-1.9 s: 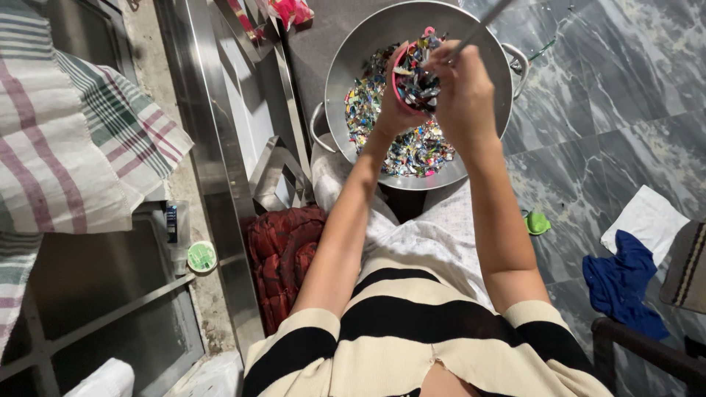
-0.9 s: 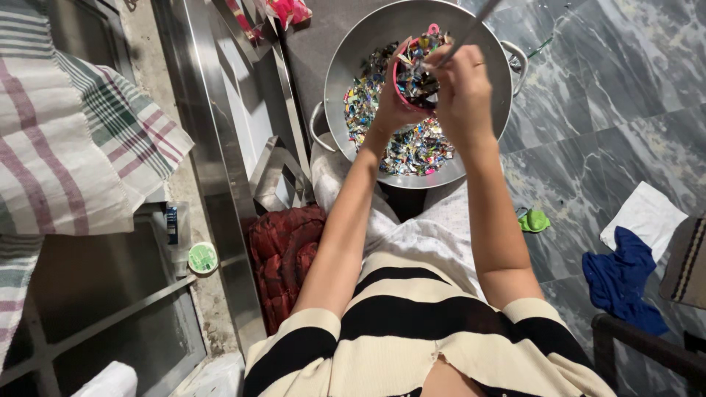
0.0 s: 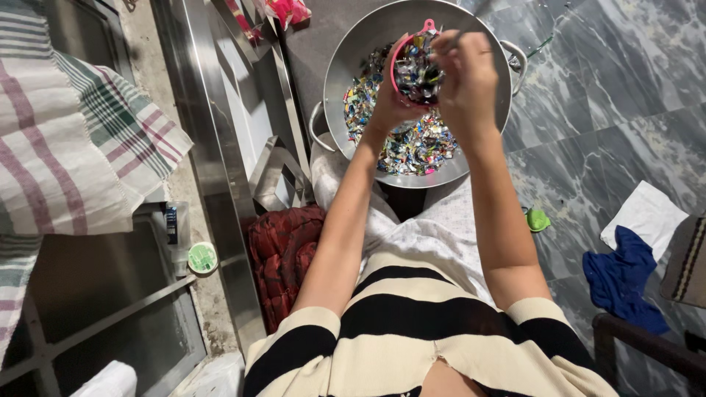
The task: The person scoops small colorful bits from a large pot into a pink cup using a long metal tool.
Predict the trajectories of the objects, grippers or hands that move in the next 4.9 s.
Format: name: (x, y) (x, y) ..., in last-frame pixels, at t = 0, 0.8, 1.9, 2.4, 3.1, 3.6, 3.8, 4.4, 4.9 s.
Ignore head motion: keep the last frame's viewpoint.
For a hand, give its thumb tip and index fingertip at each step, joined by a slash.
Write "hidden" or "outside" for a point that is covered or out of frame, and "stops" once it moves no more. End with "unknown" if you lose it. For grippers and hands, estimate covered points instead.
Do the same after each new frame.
long metal rod: (461, 31) (462, 24) (438, 24) (445, 22) (438, 19) (439, 20) (444, 20) (451, 20) (427, 27)
left hand: (431, 115)/(401, 41) (430, 109)/(404, 32) (427, 107)/(399, 31) (427, 108)/(399, 30) (426, 103)/(399, 30) stops
right hand: (446, 51)/(444, 45) (454, 36)/(452, 28) (430, 50)/(422, 43) (433, 42)/(430, 35) (437, 44)/(429, 31) (438, 42)/(430, 29) (443, 41)/(435, 27) (446, 45)/(436, 32) (426, 48)/(421, 36)

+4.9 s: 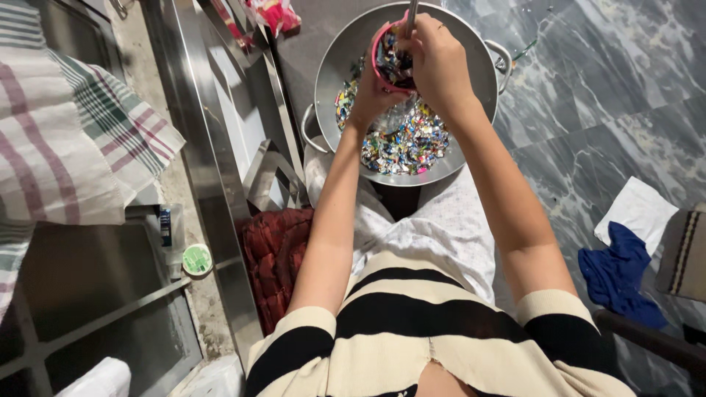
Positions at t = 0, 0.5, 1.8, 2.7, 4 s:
long metal rod: (411, 18) (409, 15) (413, 16) (435, 1) (420, 4)
right hand: (412, 38)/(406, 27) (408, 37)/(408, 28) (418, 38)/(410, 25) outside (418, 18)/outside

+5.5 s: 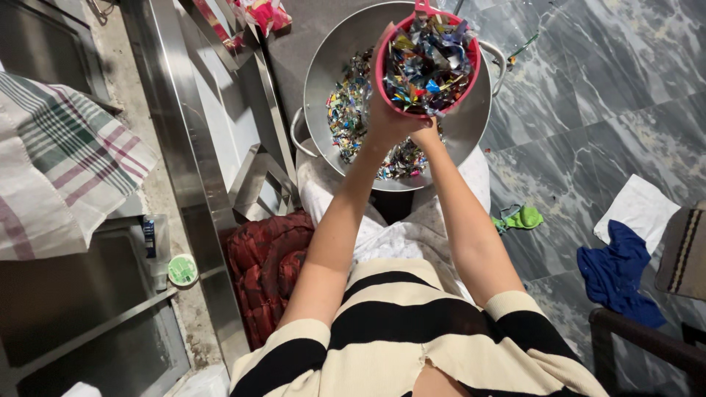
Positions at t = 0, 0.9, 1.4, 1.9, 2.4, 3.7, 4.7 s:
pink plastic funnel cup: (427, 66) (469, 92) (459, 85) (461, 87) (460, 74) (399, 36) (408, 42)
left hand: (435, 127)/(389, 36) (458, 133)/(450, 64) (458, 120)/(434, 61) (458, 124)/(441, 63) (466, 112)/(439, 52) (405, 82)/(362, 18) (407, 89)/(378, 23)
right hand: (403, 111)/(403, 103) (449, 124)/(447, 128) (445, 124)/(446, 125) (440, 126)/(445, 126) (434, 130)/(437, 129) (429, 136)/(426, 123) (414, 104)/(414, 106)

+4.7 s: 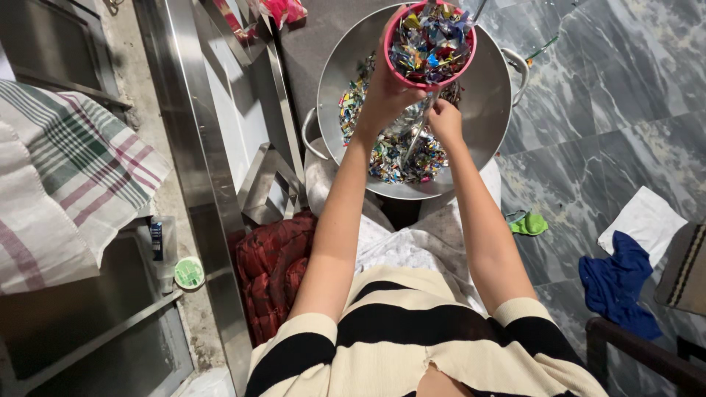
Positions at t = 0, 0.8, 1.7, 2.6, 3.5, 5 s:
pink plastic funnel cup: (430, 46) (422, 71) (411, 68) (407, 70) stops
long metal rod: (429, 108) (542, 63) (449, 56) (442, 58) (448, 56) (432, 60)
left hand: (426, 96)/(399, 25) (424, 118)/(401, 43) (420, 109)/(388, 38) (417, 113)/(388, 40) stops
right hand: (427, 105)/(427, 108) (524, 74)/(530, 56) (464, 34)/(465, 27) (429, 51)/(432, 41) (429, 50)/(436, 42) (414, 61)/(419, 52)

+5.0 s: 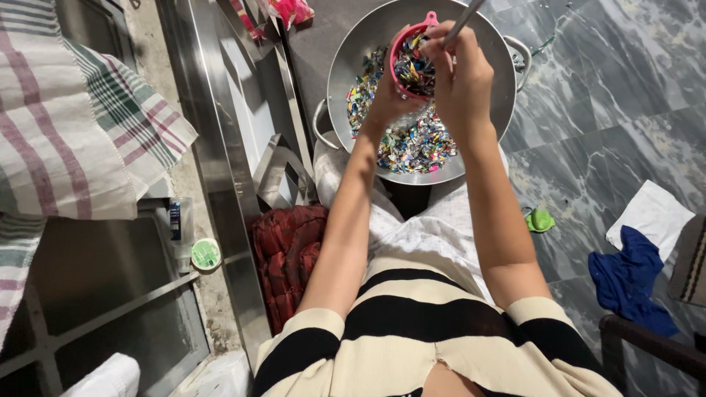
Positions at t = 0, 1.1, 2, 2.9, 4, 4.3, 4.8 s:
pink plastic funnel cup: (420, 62) (427, 66) (440, 70) (442, 71) (435, 68) stops
long metal rod: (457, 28) (499, 25) (548, 37) (554, 48) (539, 39) (476, 25) (489, 27)
left hand: (427, 105)/(405, 33) (436, 110)/(407, 35) (442, 117)/(419, 39) (444, 116)/(421, 39) (438, 112)/(414, 36) stops
right hand: (432, 40)/(438, 31) (463, 41)/(462, 34) (484, 55)/(485, 42) (512, 51)/(514, 36) (476, 48)/(476, 36) (444, 52)/(443, 46) (445, 48)/(446, 44)

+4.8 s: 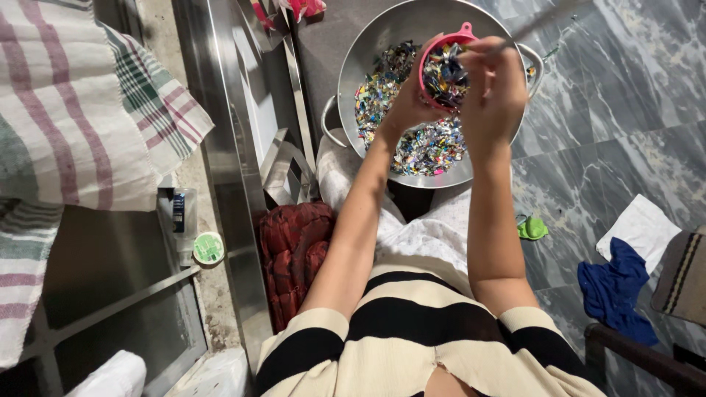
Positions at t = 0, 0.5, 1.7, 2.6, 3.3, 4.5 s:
long metal rod: (521, 34) (525, 33) (558, 42) (522, 46) (497, 52) (575, 63)
right hand: (473, 52)/(475, 48) (489, 48)/(488, 41) (505, 47)/(502, 44) (472, 68)/(480, 55) (469, 62)/(474, 60) (519, 64)/(526, 52)

